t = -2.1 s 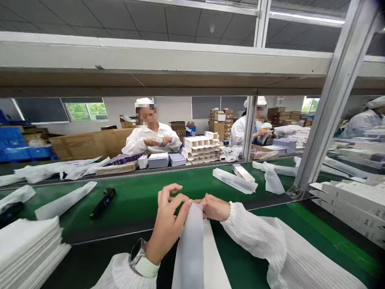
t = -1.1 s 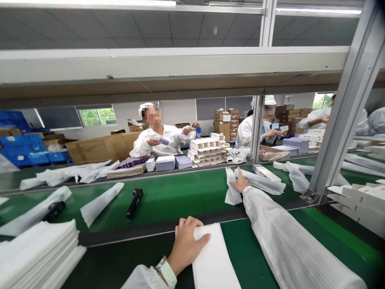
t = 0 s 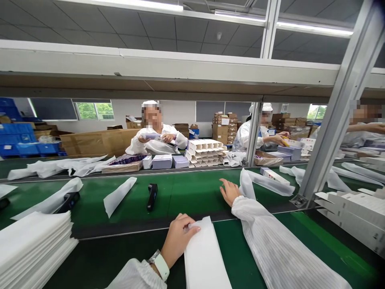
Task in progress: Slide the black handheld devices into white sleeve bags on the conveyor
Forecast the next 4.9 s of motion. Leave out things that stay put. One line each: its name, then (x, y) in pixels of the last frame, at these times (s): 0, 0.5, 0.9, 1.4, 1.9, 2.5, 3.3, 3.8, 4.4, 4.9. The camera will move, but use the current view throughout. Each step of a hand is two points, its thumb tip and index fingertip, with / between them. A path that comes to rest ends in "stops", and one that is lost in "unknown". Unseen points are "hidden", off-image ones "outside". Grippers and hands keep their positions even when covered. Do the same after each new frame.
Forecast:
black handheld device: (152, 196) (152, 196) (152, 196) (152, 196) (193, 181) (193, 202) hidden hidden hidden hidden
black handheld device: (67, 202) (67, 202) (67, 202) (67, 202) (67, 202) (67, 202) (67, 202) (67, 202) (67, 202) (165, 187)
white sleeve bag: (205, 255) (203, 253) (201, 249) (201, 244) (203, 256) (203, 262) (194, 245) (206, 198) (260, 186) (260, 186)
left hand: (198, 225)/(197, 231) (196, 222)/(200, 227) (196, 224)/(199, 228) (196, 229)/(199, 231) (201, 230)/(202, 233) (197, 226)/(200, 229) (190, 198)/(190, 200) (188, 205)/(188, 199) (198, 231)/(196, 229) (194, 226)/(193, 226)
right hand: (222, 187)/(220, 181) (222, 188)/(220, 182) (222, 188)/(220, 183) (177, 207)/(176, 199) (200, 182)/(205, 173) (201, 193)/(207, 174) (201, 190)/(190, 198) (209, 186)/(208, 183) (188, 191)/(185, 181) (186, 191)/(186, 186)

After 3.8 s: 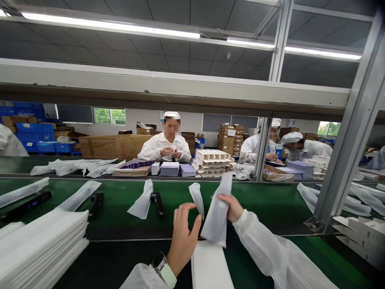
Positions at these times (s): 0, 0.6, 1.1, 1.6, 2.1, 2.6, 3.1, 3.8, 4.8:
black handheld device: (158, 203) (158, 203) (182, 196) (218, 186) (208, 206) (206, 207) hidden hidden hidden
black handheld device: (96, 204) (96, 204) (96, 204) (96, 204) (96, 204) (96, 204) (96, 204) (96, 204) (184, 199)
white sleeve bag: (218, 210) (274, 203) stops
white sleeve bag: hidden (208, 258) (206, 256) (207, 262) (209, 266) (203, 252) (214, 246) (244, 199) (277, 205)
left hand: (198, 216)/(197, 209) (205, 246)/(203, 243) (200, 240)/(200, 240) (201, 234)/(204, 237) (206, 241)/(202, 244) (203, 222)/(196, 230) (195, 201)/(192, 213) (207, 245)/(202, 241) (199, 233)/(201, 234)
right hand: (217, 198)/(216, 195) (195, 201)/(193, 191) (193, 201)/(192, 196) (220, 192)/(233, 177) (207, 199)/(215, 183) (202, 204)/(204, 201) (213, 211)/(193, 205) (242, 188)/(242, 189) (191, 204)/(192, 197)

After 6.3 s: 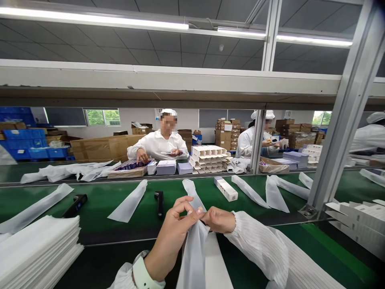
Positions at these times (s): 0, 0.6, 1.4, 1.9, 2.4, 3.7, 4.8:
black handheld device: (159, 202) (159, 202) (183, 196) (198, 197) (195, 201) hidden hidden
black handheld device: (75, 206) (75, 206) (75, 206) (75, 206) (75, 206) (75, 206) (199, 192)
white sleeve bag: (194, 257) (229, 188) (235, 197) stops
white sleeve bag: hidden (207, 257) (205, 254) (205, 252) (208, 249) (237, 199) (280, 194)
white sleeve bag: hidden hidden hidden hidden hidden (209, 257) (204, 248)
left hand: (201, 207)/(192, 222) (201, 229)/(197, 228) (203, 239)/(200, 236) (205, 233)/(205, 237) (206, 225)/(198, 232) (207, 243)/(204, 239) (203, 234)/(203, 233)
right hand: (213, 210)/(199, 230) (228, 178)/(232, 173) (192, 202)/(193, 197) (208, 191)/(214, 176) (202, 194)/(202, 190) (233, 187)/(235, 180) (213, 198)/(217, 184)

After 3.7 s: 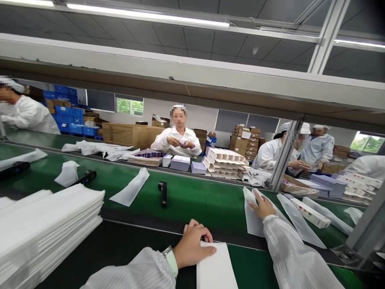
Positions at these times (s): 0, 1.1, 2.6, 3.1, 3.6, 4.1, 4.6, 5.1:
black handheld device: (163, 193) (226, 195) (218, 215) hidden hidden hidden hidden hidden
black handheld device: (84, 179) (84, 179) (84, 179) (84, 179) (84, 179) (84, 179) (158, 192) (190, 193)
white sleeve bag: (253, 213) (337, 223) stops
white sleeve bag: (215, 267) (212, 256) (218, 276) (227, 280) (241, 206) (239, 209) (311, 216) (311, 216)
white sleeve bag: hidden hidden hidden hidden (215, 278) (215, 278) (207, 276) (215, 269)
left hand: (215, 251)/(212, 246) (212, 240)/(212, 239) (222, 244)/(209, 247) (222, 215)/(209, 226) (216, 246)/(212, 245) (214, 246)/(209, 245) (211, 240)/(212, 233) (210, 239)/(212, 241)
right hand: (248, 198)/(251, 192) (225, 204)/(231, 191) (217, 207)/(219, 203) (235, 257)/(197, 229) (239, 193)/(241, 190) (242, 197)/(245, 192) (166, 203)/(167, 197) (199, 196)/(207, 184)

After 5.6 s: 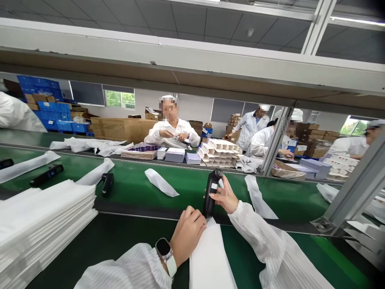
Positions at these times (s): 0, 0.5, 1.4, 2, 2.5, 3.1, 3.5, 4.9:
black handheld device: (107, 184) (107, 184) (107, 184) (107, 184) (107, 184) (175, 174) (221, 188) hidden
white sleeve bag: (211, 257) (211, 246) (209, 232) (238, 187) (280, 191) stops
white sleeve bag: hidden hidden hidden (206, 237) (206, 237) (206, 241) (206, 243) (199, 232)
left hand: (204, 223)/(205, 227) (208, 225)/(201, 227) (203, 194)/(198, 201) (206, 226)/(201, 226) (209, 229)/(204, 223) (202, 224)/(204, 220) (203, 223)/(203, 226) (204, 188)/(204, 190)
right hand: (210, 193)/(218, 173) (208, 187)/(212, 180) (208, 230)/(185, 206) (239, 173)/(239, 174) (191, 178)/(190, 172) (187, 182)/(192, 171) (223, 186)/(236, 171) (207, 234)/(195, 212)

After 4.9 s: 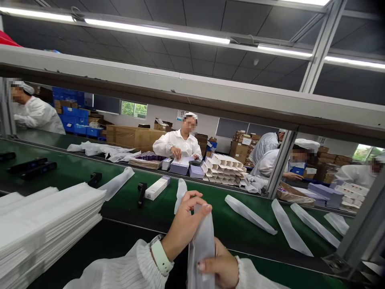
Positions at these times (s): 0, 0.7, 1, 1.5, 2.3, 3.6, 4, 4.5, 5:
black handheld device: (141, 193) (141, 193) (154, 186) (175, 185) (232, 217) hidden hidden hidden hidden
black handheld device: (94, 181) (94, 181) (94, 181) (94, 181) (94, 181) (94, 181) (94, 181) (94, 181) (194, 185)
white sleeve bag: (202, 249) (288, 223) stops
white sleeve bag: hidden (204, 254) hidden hidden (218, 272) (185, 258) (213, 208) (218, 198) (218, 198)
left hand: (208, 204)/(207, 206) (208, 248)/(206, 247) unknown
right hand: (209, 254)/(197, 229) (215, 196)/(219, 186) (150, 202)/(156, 195) (180, 188)/(188, 173) (222, 209)/(227, 194) (202, 255)/(190, 227) (215, 194)/(216, 190) (176, 201)/(176, 194) (202, 199)/(209, 186)

